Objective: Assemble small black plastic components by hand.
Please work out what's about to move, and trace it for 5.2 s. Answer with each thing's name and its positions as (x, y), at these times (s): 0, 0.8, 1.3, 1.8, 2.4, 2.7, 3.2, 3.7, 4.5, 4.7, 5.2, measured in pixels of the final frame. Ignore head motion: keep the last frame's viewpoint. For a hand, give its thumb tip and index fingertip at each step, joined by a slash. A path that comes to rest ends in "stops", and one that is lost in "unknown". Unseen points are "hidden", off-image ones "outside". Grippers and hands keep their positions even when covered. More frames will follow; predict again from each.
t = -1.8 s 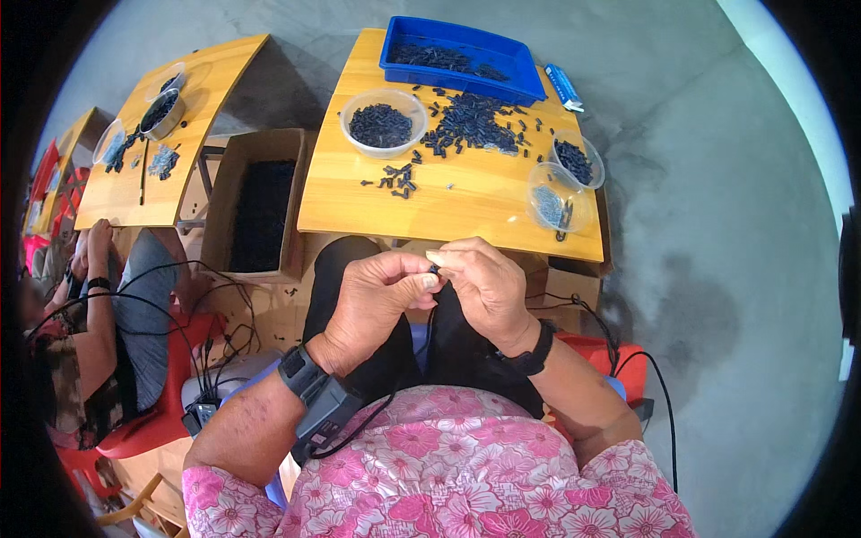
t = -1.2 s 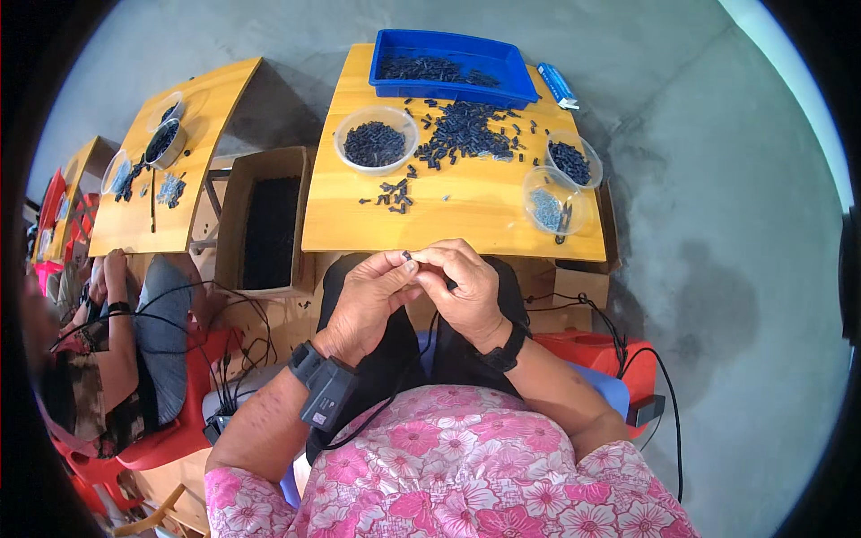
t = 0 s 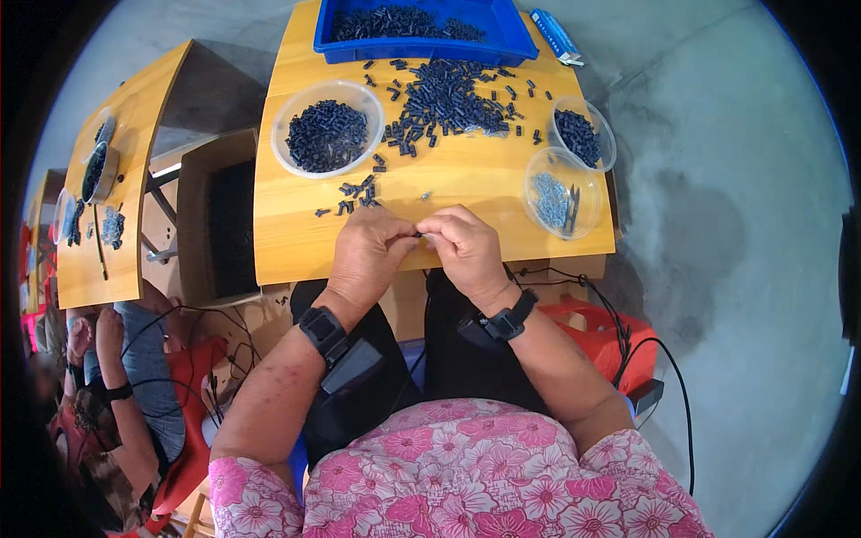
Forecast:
left hand: (411, 243)/(410, 234) (408, 241)/(404, 238) (410, 241)/(404, 238) (410, 239)/(403, 234) (408, 243)/(404, 239) (407, 245)/(403, 241) (406, 239)/(402, 237) (270, 225)/(274, 224) (307, 255)/(312, 230) (341, 303)/(347, 277) (367, 309)/(372, 287)
right hand: (432, 235)/(425, 228) (423, 236)/(413, 233) (421, 233)/(417, 229) (414, 230)/(414, 227) (413, 238)/(418, 233) (418, 241)/(422, 238) (411, 236)/(417, 233) (439, 256)/(438, 254) (426, 193)/(421, 186) (397, 173)/(386, 171) (399, 168)/(393, 169)

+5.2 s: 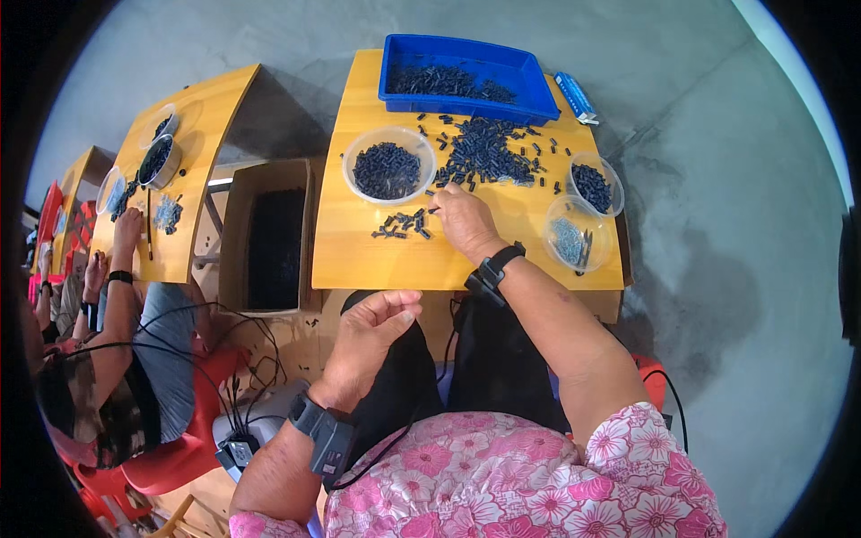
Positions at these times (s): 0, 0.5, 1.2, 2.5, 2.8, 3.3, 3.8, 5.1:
small black plastic sleeve: (433, 210) (428, 280) (451, 326) (423, 319) (420, 321) (418, 320) (422, 320) (448, 328)
tiny silver metal insert: hidden hidden hidden hidden hidden hidden (503, 186) (460, 307)
left hand: (412, 312)/(417, 296) (418, 306)/(416, 287) (438, 317)/(448, 314) (420, 326)/(420, 322) (418, 330)/(418, 326) (416, 330)/(416, 326) (418, 330)/(418, 325) (443, 330)/(447, 321)
right hand: (441, 208)/(436, 209) (438, 277)/(438, 266) (462, 319)/(453, 309) (483, 241)/(478, 235) (495, 211)/(498, 191) (499, 200)/(500, 189) (501, 208)/(501, 200) (467, 312)/(457, 298)

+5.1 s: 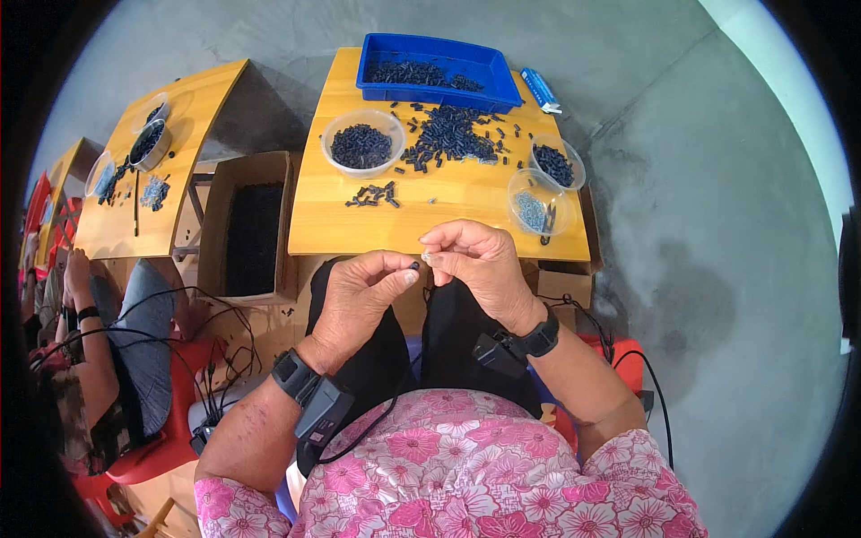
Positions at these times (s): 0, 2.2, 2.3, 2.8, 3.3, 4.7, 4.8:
small black plastic sleeve: (414, 266) (415, 274) (404, 270) (389, 274) (388, 278) (387, 267) (389, 266)
left hand: (411, 277)/(414, 269) (414, 281)/(417, 279) (406, 278)/(410, 274) (388, 281)/(390, 276) (389, 285)/(391, 279) (387, 274)/(388, 271) (389, 274)/(390, 272)
right hand: (433, 257)/(423, 243) (428, 276)/(423, 270) (418, 272)/(410, 264) (440, 188)/(434, 180) (428, 177)/(421, 168) (425, 177)/(419, 169) (432, 180)/(422, 170)

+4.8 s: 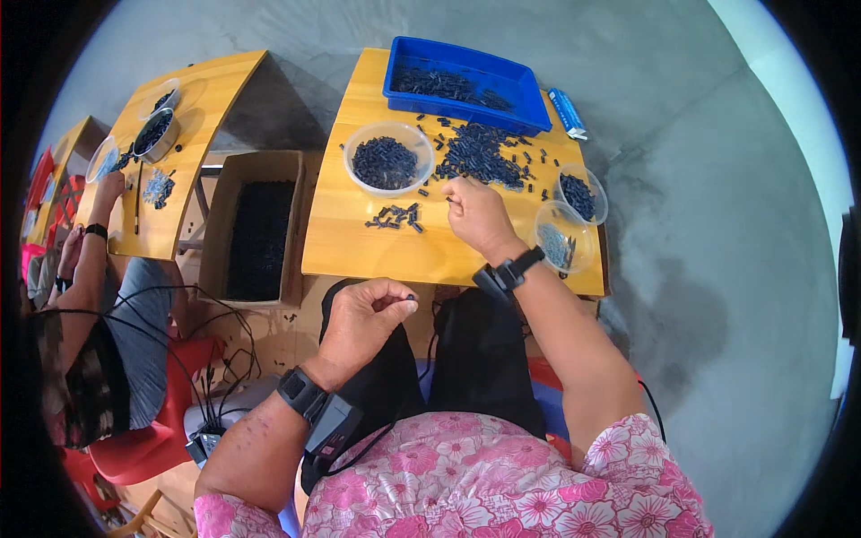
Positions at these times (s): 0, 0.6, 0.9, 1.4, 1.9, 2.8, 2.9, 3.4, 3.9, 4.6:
small black plastic sleeve: (410, 297) (439, 312) (446, 320) (448, 321) (448, 322) (444, 314) (444, 313) (437, 310) (441, 307) (449, 327)
small black plastic mating piece: hidden (460, 296) (453, 309) (453, 314) (451, 318) (445, 310) (446, 309) (440, 307) (442, 302) (449, 316)
left hand: (410, 306)/(410, 302) (437, 321)/(438, 315) (446, 329)/(447, 322) (446, 330)/(449, 325) (446, 330)/(448, 327) (440, 320)/(441, 314) (440, 320)/(442, 315) (434, 315)/(437, 316) (435, 310)/(440, 312) (463, 352)/(456, 296)
right hand: (457, 205)/(448, 193) (467, 301)/(457, 287) (458, 313)/(447, 303) (458, 318)/(448, 307) (458, 320)/(447, 313) (453, 311)/(444, 306) (453, 309)/(444, 306) (448, 316)/(444, 301) (440, 323)/(444, 294) (449, 333)/(450, 304)

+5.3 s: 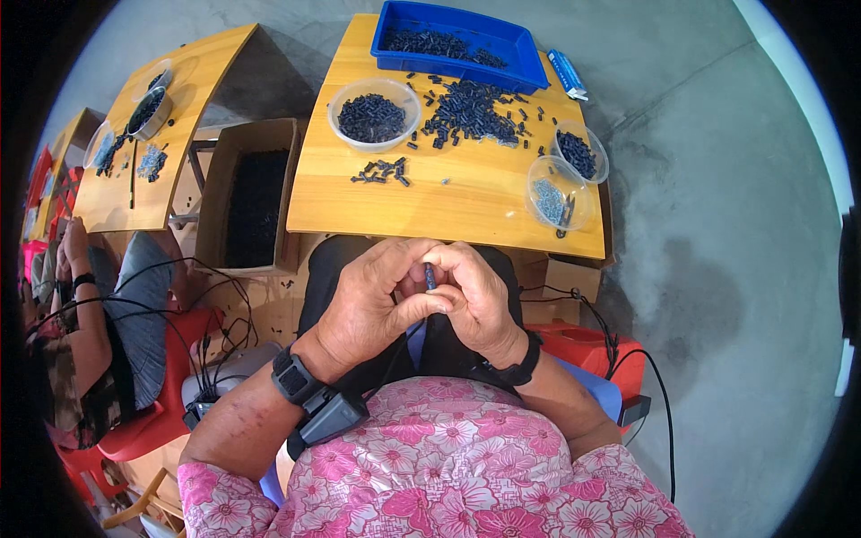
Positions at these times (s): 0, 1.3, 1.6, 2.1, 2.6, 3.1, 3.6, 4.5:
left hand: (453, 313)/(439, 246) (283, 197)/(293, 193) (214, 236)/(218, 227) (375, 272)/(387, 251) (382, 292)/(395, 266) (381, 291)/(393, 266) (380, 293)/(393, 264) (384, 229)/(404, 217)
right hand: (432, 291)/(428, 257) (425, 269)/(418, 245) (451, 250)/(448, 230) (509, 209)/(507, 198) (460, 157)/(452, 145) (422, 159)/(409, 153) (418, 161)/(413, 165) (399, 240)/(400, 231)

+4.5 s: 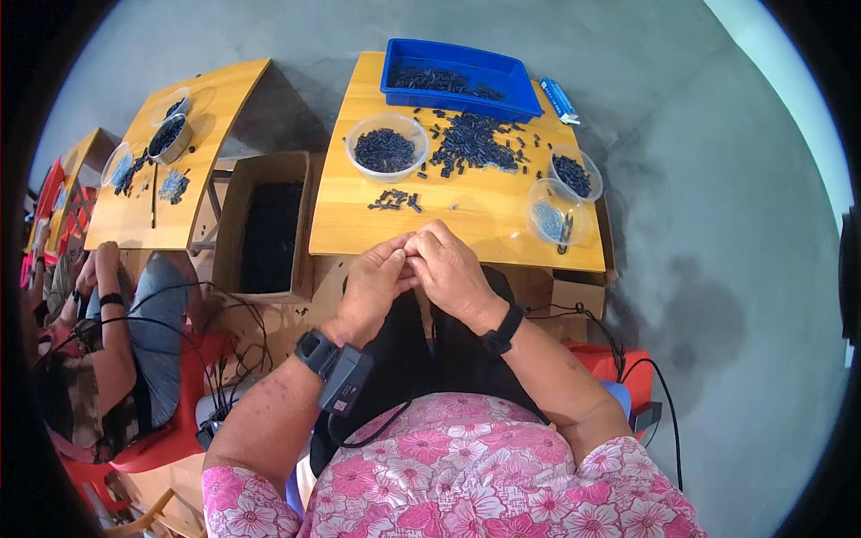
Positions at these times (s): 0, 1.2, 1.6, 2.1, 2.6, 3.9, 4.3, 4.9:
small black plastic sleeve: hidden (428, 269) (436, 266) (415, 274) (414, 288) stops
left hand: (399, 250)/(417, 239) (411, 258)/(439, 265) (422, 271)/(430, 271) (413, 283)/(414, 286) (415, 292)/(415, 293) stops
right hand: (414, 259)/(415, 250) (439, 273)/(434, 262) (444, 274)/(441, 263) (436, 262)/(430, 256) (475, 174)/(464, 162) (481, 185)/(473, 173) (475, 181)/(472, 178) (473, 192)/(467, 186)

